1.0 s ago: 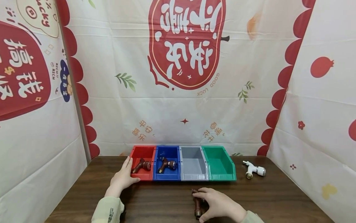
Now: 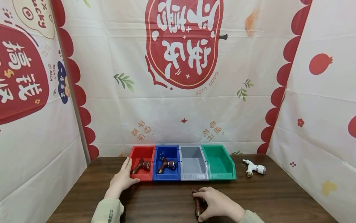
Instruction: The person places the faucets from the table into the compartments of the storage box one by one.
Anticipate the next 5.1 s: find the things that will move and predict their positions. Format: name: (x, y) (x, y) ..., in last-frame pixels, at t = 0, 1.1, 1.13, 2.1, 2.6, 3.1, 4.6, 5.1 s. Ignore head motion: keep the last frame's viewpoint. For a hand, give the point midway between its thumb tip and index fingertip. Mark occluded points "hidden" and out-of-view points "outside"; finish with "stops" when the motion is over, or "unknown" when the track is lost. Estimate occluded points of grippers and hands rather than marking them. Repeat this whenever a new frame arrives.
brown faucet: (198, 203) (199, 200) (199, 200) (200, 196) (200, 192) (199, 187) (199, 176) (198, 172)
right hand: (201, 207) (202, 204) (202, 204) (203, 200) (202, 195) (201, 190) (201, 180) (201, 176)

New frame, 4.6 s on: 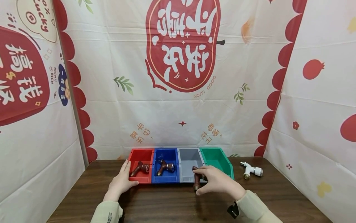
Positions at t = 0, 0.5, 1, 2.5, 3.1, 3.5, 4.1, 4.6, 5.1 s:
brown faucet: (197, 178) (197, 174) (196, 171) (195, 170) (193, 169) (193, 167) (193, 166) stops
right hand: (200, 181) (199, 177) (199, 175) (197, 172) (196, 172) (196, 171) (196, 169) stops

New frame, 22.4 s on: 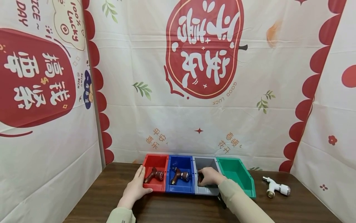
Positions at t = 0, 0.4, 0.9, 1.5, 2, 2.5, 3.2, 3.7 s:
right hand: (206, 182) (206, 182) (206, 181) (205, 179) (205, 173) (225, 163) (267, 169) (274, 182)

